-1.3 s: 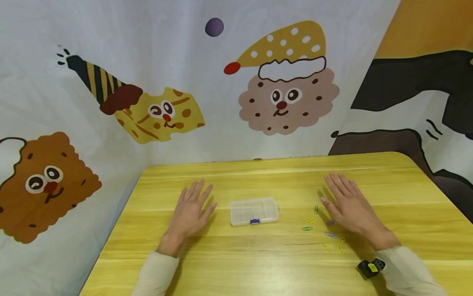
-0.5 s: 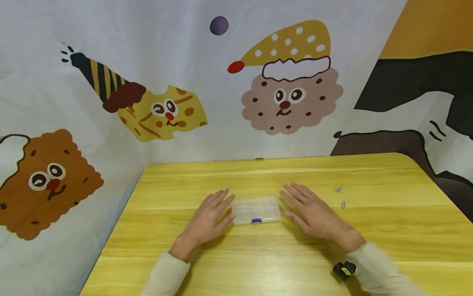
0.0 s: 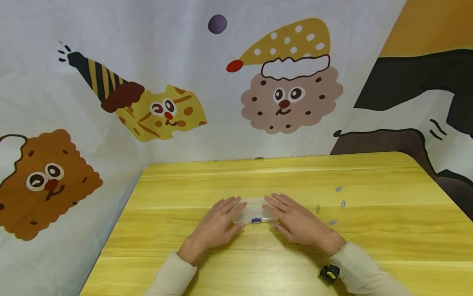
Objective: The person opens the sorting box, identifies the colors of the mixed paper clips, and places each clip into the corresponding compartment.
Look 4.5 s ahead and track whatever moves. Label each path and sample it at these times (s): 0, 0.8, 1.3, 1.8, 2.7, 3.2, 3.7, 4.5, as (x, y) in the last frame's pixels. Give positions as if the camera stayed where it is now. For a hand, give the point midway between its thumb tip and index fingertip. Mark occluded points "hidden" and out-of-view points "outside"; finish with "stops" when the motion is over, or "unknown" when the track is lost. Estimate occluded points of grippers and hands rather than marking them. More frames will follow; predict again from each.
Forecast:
clear plastic sorting box with blue latch: (256, 210) (261, 208) (265, 206) (266, 204) (269, 207) (270, 208) stops
left hand: (247, 215) (258, 216) (259, 209) (261, 207) (262, 212) (262, 215) (262, 217) (254, 193)
right hand: (270, 217) (275, 216) (272, 213) (272, 211) (278, 217) (286, 210) (290, 208) (292, 204)

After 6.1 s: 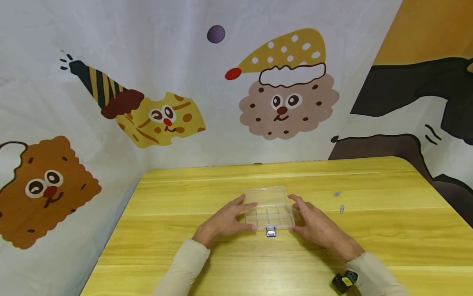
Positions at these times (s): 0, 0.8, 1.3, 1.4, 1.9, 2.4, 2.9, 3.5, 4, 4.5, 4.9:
blue paper clip: (332, 227) (332, 227) (332, 227) (332, 227) (332, 227) (331, 227) (330, 227) (318, 214) (303, 206) (290, 205) (286, 205)
right hand: (292, 213) (329, 213) (335, 224) (335, 226) (335, 229) (336, 228) (334, 228) (324, 215) (308, 208) (296, 206) (291, 206)

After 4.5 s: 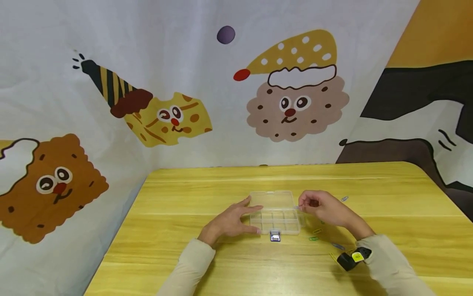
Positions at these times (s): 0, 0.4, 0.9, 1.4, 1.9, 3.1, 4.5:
blue paper clip: (296, 208) (293, 208) (290, 209) (291, 217) stops
right hand: (303, 210) (297, 210) (295, 210) (311, 215) (334, 232) (339, 243) (336, 239)

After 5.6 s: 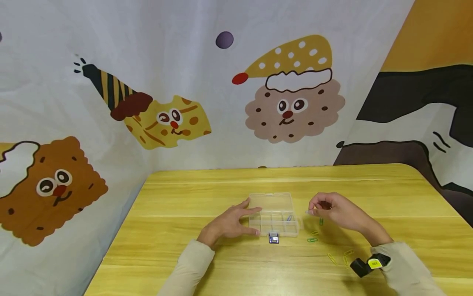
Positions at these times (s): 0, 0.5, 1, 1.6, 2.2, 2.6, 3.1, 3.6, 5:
blue paper clip: (308, 212) (296, 208) (291, 209) (290, 211) hidden hidden hidden hidden hidden
right hand: (313, 212) (299, 208) (294, 210) (293, 212) (301, 208) (326, 206) (348, 202) (348, 199) (345, 204)

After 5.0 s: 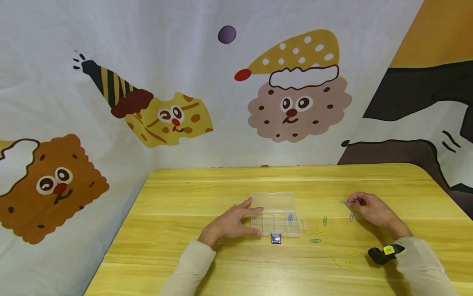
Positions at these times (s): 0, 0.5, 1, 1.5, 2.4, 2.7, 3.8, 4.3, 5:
blue paper clip: (345, 202) (345, 203) (340, 201) (326, 202) (299, 208) (296, 208) hidden hidden hidden
right hand: (349, 204) (349, 205) (346, 203) (330, 204) (301, 210) (300, 210) (313, 207) (345, 209) (355, 212)

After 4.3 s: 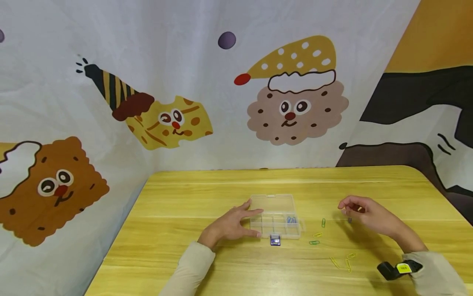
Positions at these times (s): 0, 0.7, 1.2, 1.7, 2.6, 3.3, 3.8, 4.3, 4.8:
blue paper clip: (350, 219) (350, 219) (350, 218) (350, 218) (348, 217) (347, 217) (344, 215) (328, 210) (315, 206)
right hand: (343, 210) (353, 214) (353, 214) (350, 214) (351, 218) (352, 217) (347, 215) (332, 211) (320, 210)

